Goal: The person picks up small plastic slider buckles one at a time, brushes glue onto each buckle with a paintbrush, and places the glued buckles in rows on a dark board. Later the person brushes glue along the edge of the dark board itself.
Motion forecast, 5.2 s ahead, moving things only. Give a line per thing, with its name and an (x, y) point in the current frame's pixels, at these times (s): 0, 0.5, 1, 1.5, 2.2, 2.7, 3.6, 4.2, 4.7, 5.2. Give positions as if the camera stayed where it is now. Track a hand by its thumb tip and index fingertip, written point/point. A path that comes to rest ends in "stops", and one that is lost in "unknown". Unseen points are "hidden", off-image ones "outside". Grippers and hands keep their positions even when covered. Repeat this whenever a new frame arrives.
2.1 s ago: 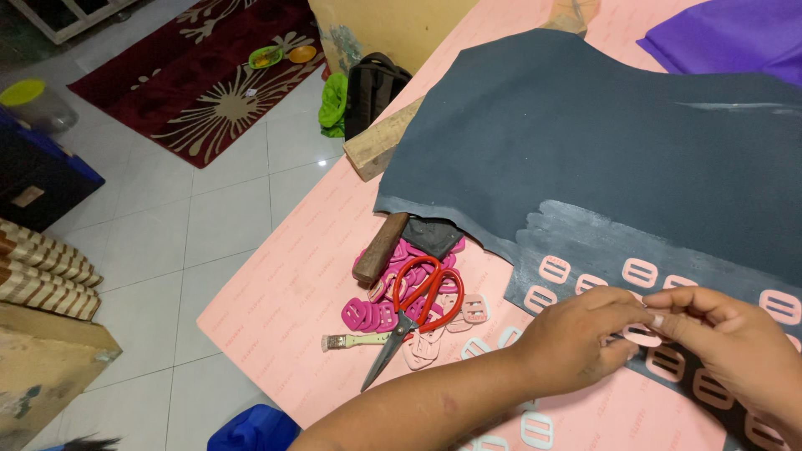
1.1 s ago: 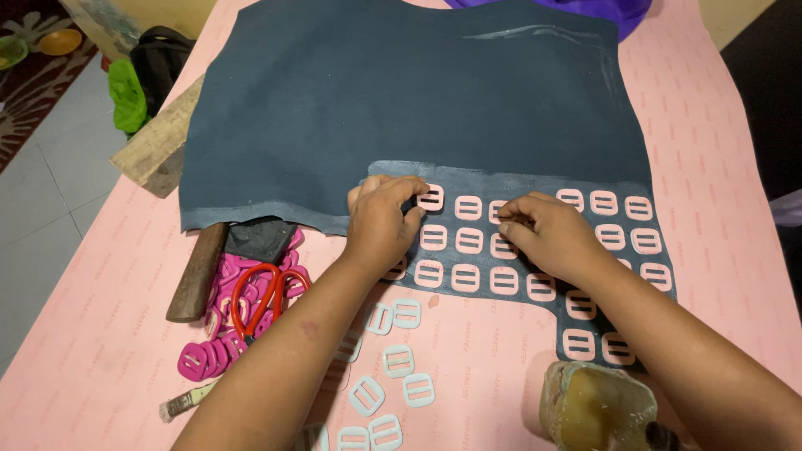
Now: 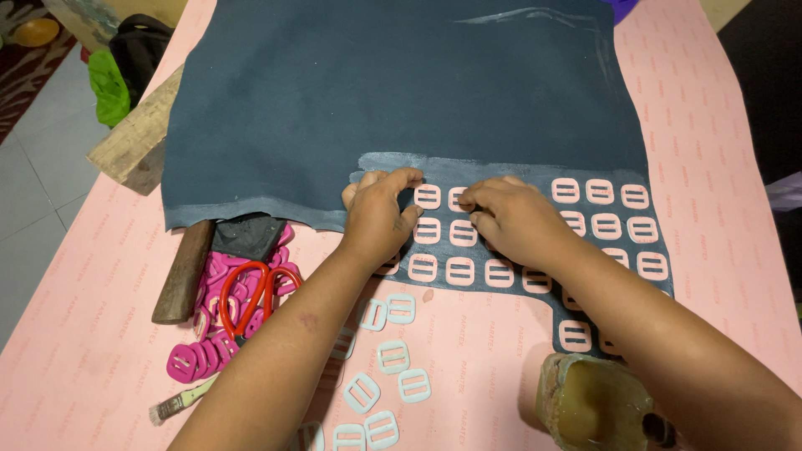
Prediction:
pink slider buckle: (392, 357) (392, 357) (400, 360) (408, 363) (392, 331) (387, 316) (404, 260) (388, 198) stops
pink slider buckle: (414, 385) (414, 385) (414, 385) (432, 399) (418, 352) (450, 347) stops
left hand: (418, 212)/(419, 180) (412, 211)/(413, 173) (394, 334)/(395, 329) (418, 414)/(427, 398) (372, 325)/(371, 306) (371, 318)/(366, 293) (396, 276)/(390, 256) (379, 208)/(381, 184) stops
right hand: (476, 214)/(462, 201) (460, 220)/(423, 200) (457, 227)/(421, 203) (453, 229)/(424, 205) (426, 334)/(418, 329) (443, 316)/(434, 309) (439, 253)/(436, 239) (465, 243)/(471, 216) (449, 240)/(455, 210) (437, 221)/(405, 200)

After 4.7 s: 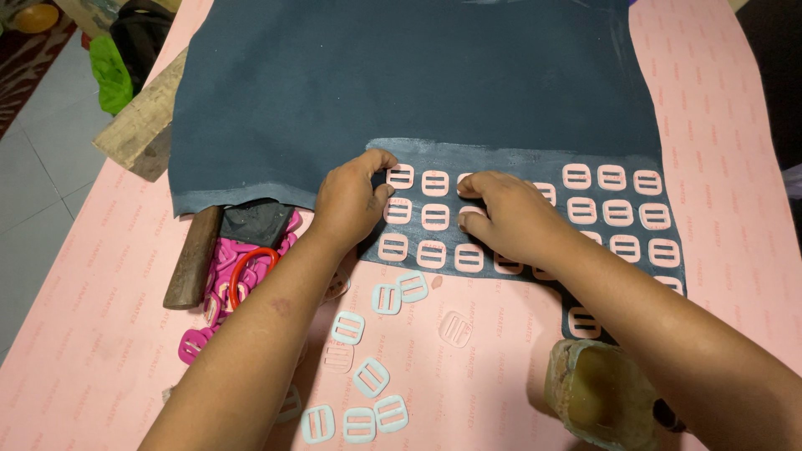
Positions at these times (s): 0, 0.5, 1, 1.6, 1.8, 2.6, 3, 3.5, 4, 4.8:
pink slider buckle: (400, 177) (401, 177) (426, 177) stops
square glue jar: (601, 393) (601, 393) (601, 393) (601, 393) (601, 393) (601, 393) (629, 374) (613, 362) (610, 360) (607, 355)
orange-handled paintbrush: (668, 416) (668, 416) (668, 416) (668, 416) (668, 416) (668, 416) (718, 394) outside (754, 448) outside
left hand: (391, 187)/(393, 164) (391, 188)/(395, 167) (379, 179)/(391, 151) (422, 349)/(431, 328) (405, 345)/(410, 331) (505, 399)/(494, 308) (570, 403)/(558, 290) (550, 378)/(541, 293) (555, 381)/(540, 293) (561, 385)/(524, 296)
right hand: (460, 219)/(465, 189) (447, 200)/(415, 180) (440, 205)/(398, 176) (485, 322)/(485, 314) outside (717, 400)/(676, 441) (697, 363)/(652, 364) (695, 393)/(695, 371) (622, 375)/(631, 353) (777, 189)/(767, 176)

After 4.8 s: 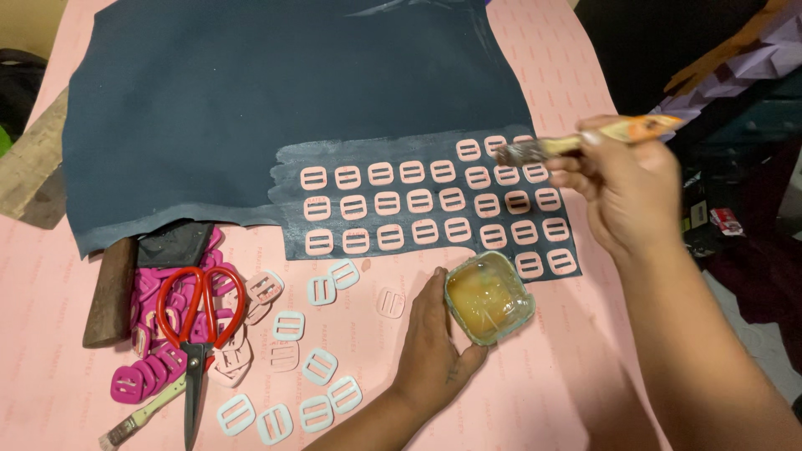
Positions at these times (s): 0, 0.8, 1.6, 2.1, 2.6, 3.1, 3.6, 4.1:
square glue jar: (489, 298) (495, 315) (513, 322) (524, 324) (525, 336) (524, 339) (535, 328) (529, 324)
orange-handled paintbrush: (586, 138) (472, 126) (416, 127) (402, 132) (349, 141) (331, 148) (375, 137) (444, 121)
left hand: (484, 344)/(436, 273) (488, 368)/(444, 292) (509, 374)/(460, 298) (522, 369)/(473, 298) (490, 349)/(483, 301) (497, 355)/(488, 305) (505, 359)/(485, 302) (525, 372)/(475, 299)
right hand: (594, 137)/(586, 129) (472, 126)/(470, 120) (416, 131)/(413, 124) (401, 138)/(404, 132) (345, 147)/(348, 139) (334, 152)/(330, 145) (379, 143)/(376, 137) (445, 134)/(445, 127)

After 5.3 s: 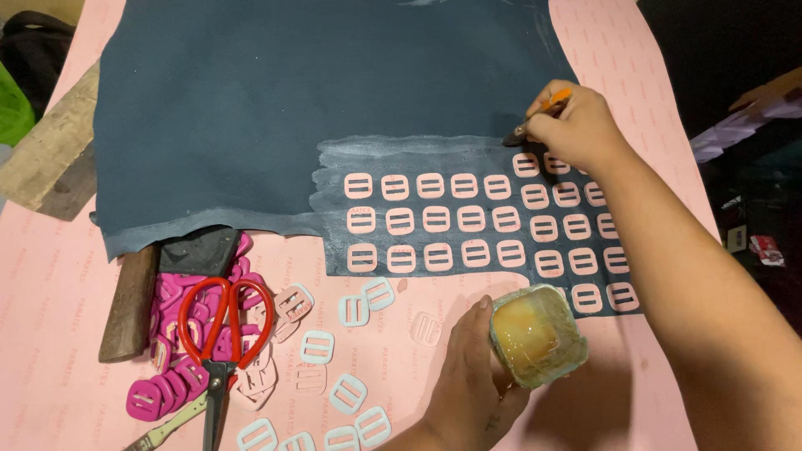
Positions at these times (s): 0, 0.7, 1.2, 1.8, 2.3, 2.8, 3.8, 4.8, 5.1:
pale blue slider buckle: (353, 311) (353, 311) (353, 311) (353, 311) (353, 311) (353, 311) (353, 311) (447, 338) (445, 334)
square glue jar: (538, 336) (538, 331) (566, 327) stops
orange-handled paintbrush: (538, 118) (588, 160) (688, 299) (731, 197) (635, 194) (644, 198) (752, 234) (695, 365) (591, 322)
dark blue-grey sheet: (351, 110) (351, 110) (351, 110) (365, 86) (365, 89) (373, 88) (486, 123) (500, 135) (500, 135)
left hand: (524, 380)/(481, 304) (524, 376)/(491, 299) (436, 301)/(415, 253) (193, 193)/(132, 173) (164, 180)/(98, 148) (184, 192)/(97, 165) (302, 204)/(248, 172) (409, 318)/(412, 282) (405, 316)/(408, 299)
right hand: (533, 124)/(531, 122) (600, 153)/(596, 145) (716, 288)/(702, 296) (707, 217)/(705, 185) (596, 200)/(602, 205) (618, 205)/(618, 213) (729, 237)/(750, 237) (709, 352)/(690, 326) (590, 338)/(589, 316)

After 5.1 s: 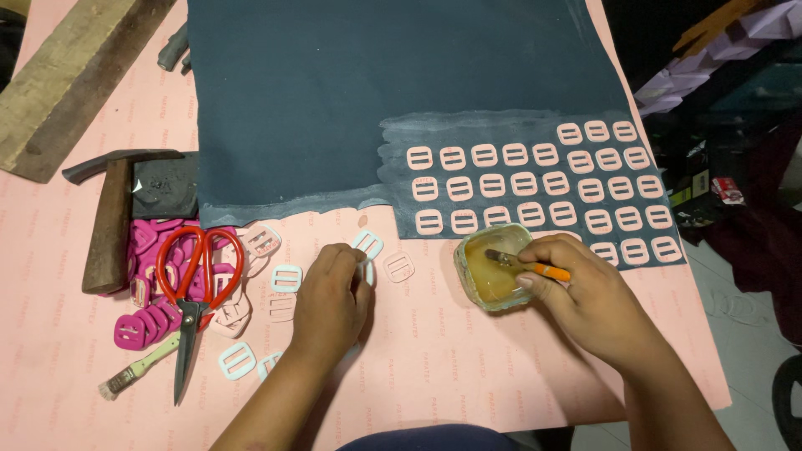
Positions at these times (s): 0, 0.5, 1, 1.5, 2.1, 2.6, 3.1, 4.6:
pale blue slider buckle: (368, 272) (377, 286) (361, 299) stops
orange-handled paintbrush: (526, 266) (595, 308) (561, 180) (433, 105) (480, 78) (455, 106) (397, 111) (424, 183)
left hand: (362, 278)/(363, 261) (368, 285)/(364, 267) (301, 266)/(296, 249) (296, 194)/(294, 169) (274, 186)/(282, 172) (285, 200)/(284, 149) (303, 199)/(283, 148) (294, 199)/(274, 145)
right hand: (524, 279)/(526, 261) (596, 317)/(595, 293) (583, 172)/(572, 167) (435, 86)/(440, 90) (484, 53)/(487, 65) (452, 88)/(461, 95) (387, 105)/(394, 105) (425, 181)/(421, 177)

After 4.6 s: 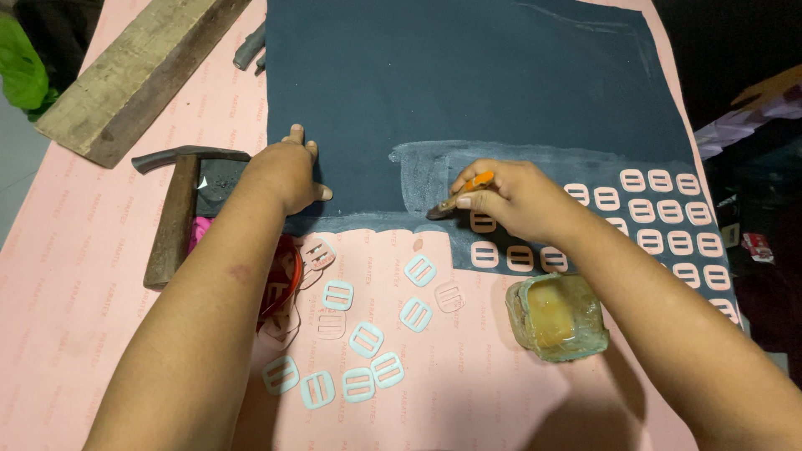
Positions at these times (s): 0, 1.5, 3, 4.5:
orange-handled paintbrush: (461, 197) (557, 128) (399, 125) (388, 197)
left hand: (325, 195)/(311, 140) (281, 178)/(308, 134) stops
right hand: (463, 196)/(458, 191) (583, 111)/(576, 116) (394, 125)/(400, 121) (401, 205)/(389, 197)

